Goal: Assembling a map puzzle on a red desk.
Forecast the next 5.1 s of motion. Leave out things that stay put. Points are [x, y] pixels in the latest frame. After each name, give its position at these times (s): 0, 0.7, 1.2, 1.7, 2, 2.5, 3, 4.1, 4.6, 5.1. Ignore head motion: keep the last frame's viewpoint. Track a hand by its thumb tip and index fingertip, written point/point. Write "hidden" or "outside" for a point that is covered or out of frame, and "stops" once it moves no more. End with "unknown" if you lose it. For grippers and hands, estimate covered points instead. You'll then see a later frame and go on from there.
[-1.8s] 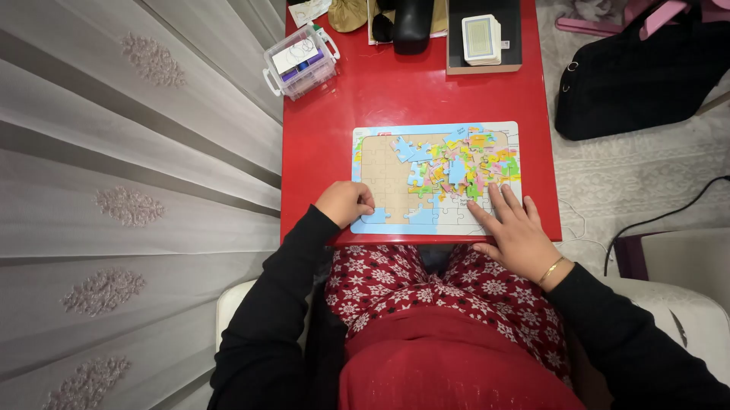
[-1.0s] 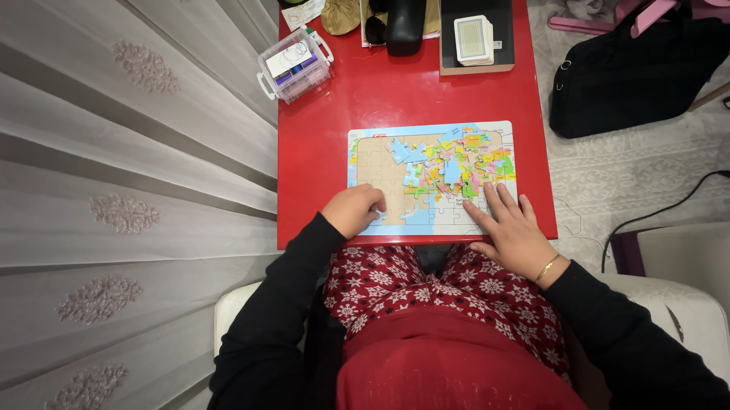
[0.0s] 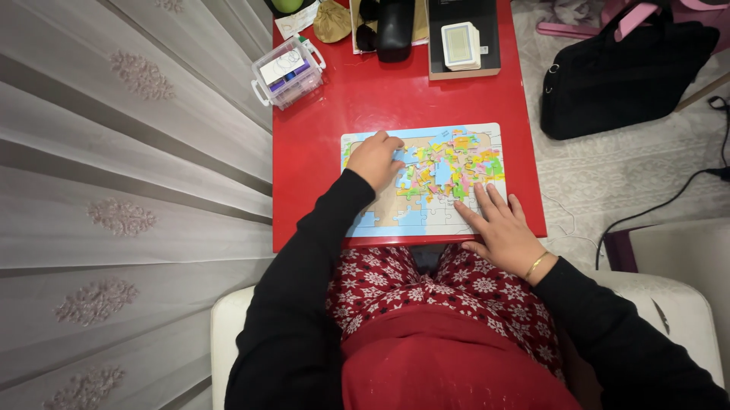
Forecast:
light blue puzzle piece: [405, 156] [403, 153] [369, 210] [386, 217] stops
light blue puzzle piece: [443, 173] [443, 173] [443, 173] [443, 173] [443, 173] [443, 173] [443, 173] [367, 204] stops
left hand: [401, 166]/[399, 147] [401, 153]/[396, 147] [364, 205]/[362, 200] [384, 214]/[381, 212] [385, 215]/[382, 212] [379, 215]/[379, 212] [422, 189]/[426, 170] [358, 202]/[355, 200] [356, 201]/[352, 197] [350, 194]/[345, 190]

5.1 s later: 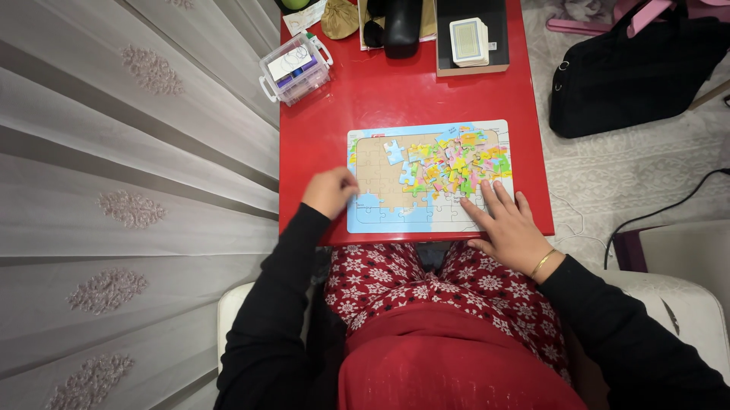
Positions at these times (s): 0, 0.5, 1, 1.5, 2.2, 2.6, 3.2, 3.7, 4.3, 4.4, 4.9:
light blue puzzle piece: [368, 200] [370, 200] [372, 196] [391, 201] stops
light blue puzzle piece: [394, 151] [394, 151] [394, 151] [394, 151] [394, 151] [394, 151] [394, 151] [394, 151] [396, 151] [396, 152] [374, 163]
left hand: [355, 190]/[351, 186] [362, 210]/[360, 192] [363, 194]/[360, 187] [383, 197]/[383, 192] [381, 196]/[382, 196] [343, 173]/[343, 167] [356, 186]/[359, 174] [356, 188]/[359, 175] [402, 166]/[389, 147] [400, 166]/[383, 144] [376, 152]/[372, 146]

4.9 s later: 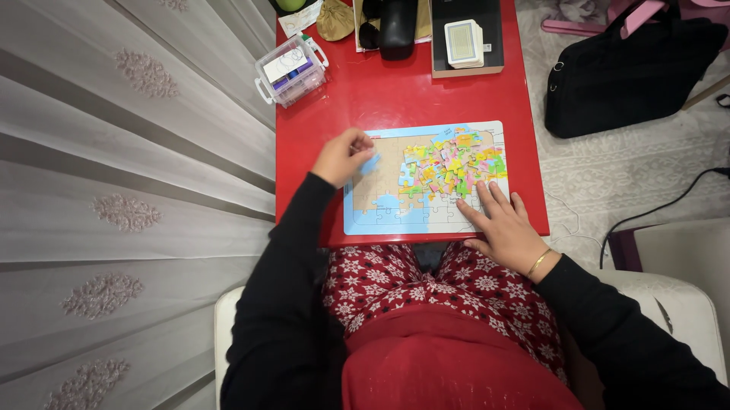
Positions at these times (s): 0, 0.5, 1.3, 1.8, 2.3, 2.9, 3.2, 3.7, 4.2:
light blue puzzle piece: [370, 164] [366, 198] [366, 202] [369, 201] [369, 202] [371, 203] hidden hidden hidden
left hand: [372, 153]/[367, 147] [371, 192]/[371, 187] [368, 210]/[367, 192] [371, 208]/[367, 195] [365, 201]/[365, 197] [375, 195]/[373, 191] [394, 187]/[396, 171] [403, 188]/[399, 164] [408, 187]/[400, 162]

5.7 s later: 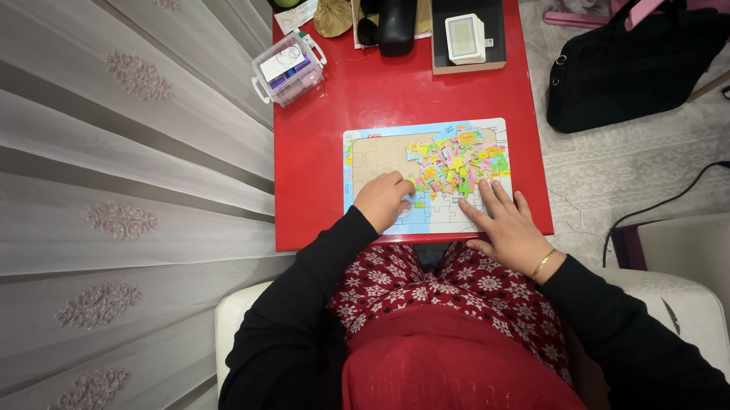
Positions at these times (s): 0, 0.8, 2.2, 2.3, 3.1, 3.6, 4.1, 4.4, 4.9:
blue and green puzzle piece: [414, 204] [415, 219] stops
yellow, green and blue puzzle piece: [415, 151] [415, 151] [374, 169] [369, 174] [361, 181] [363, 181] [365, 182] [364, 184] [363, 195]
left hand: [407, 207]/[410, 194] [383, 176]/[386, 167] [363, 166]/[361, 164] [359, 169]/[358, 166] [333, 172]/[333, 160] [347, 192]/[353, 173] [356, 193]/[358, 176] [354, 198]/[356, 179] [341, 177]/[343, 167]

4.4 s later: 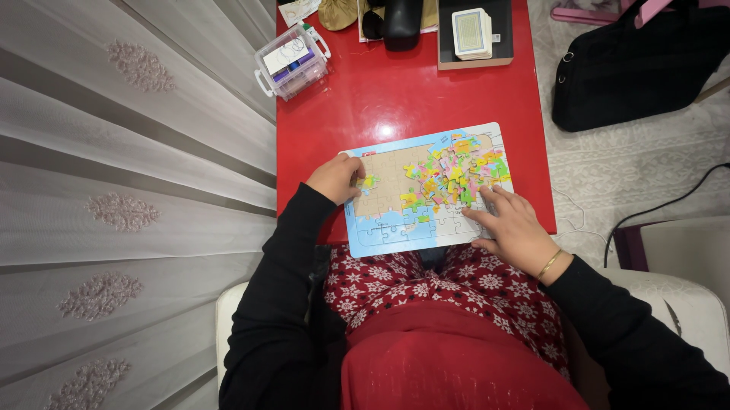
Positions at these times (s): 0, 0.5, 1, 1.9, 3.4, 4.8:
yellow, green and blue puzzle piece: [366, 182] [365, 193] [365, 193] [366, 192] [371, 201] [369, 207]
left hand: [355, 196]/[358, 177] [343, 174]/[345, 164] [339, 177]/[337, 166] [355, 200]/[355, 182] [361, 217]/[362, 193] [358, 204]/[358, 200]

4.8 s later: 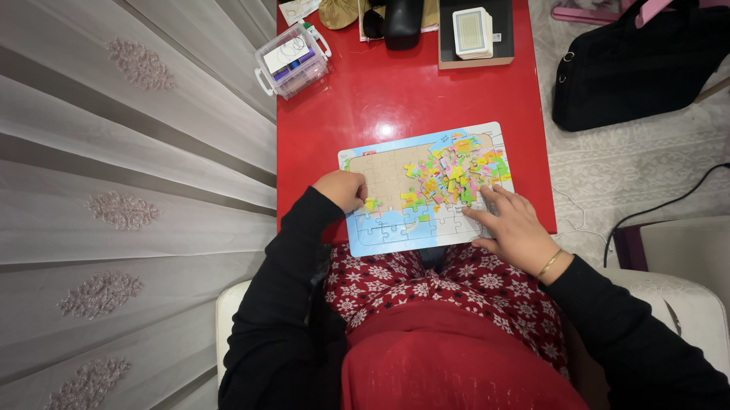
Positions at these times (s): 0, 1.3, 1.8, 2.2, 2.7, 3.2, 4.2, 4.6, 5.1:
left hand: [358, 202]/[358, 199] [346, 193]/[337, 183] [360, 206]/[354, 194] [372, 212]/[365, 201] [393, 187]/[388, 175] [412, 194]/[419, 178] [429, 206]/[438, 185] [435, 205]/[429, 184] [440, 209]/[432, 187]

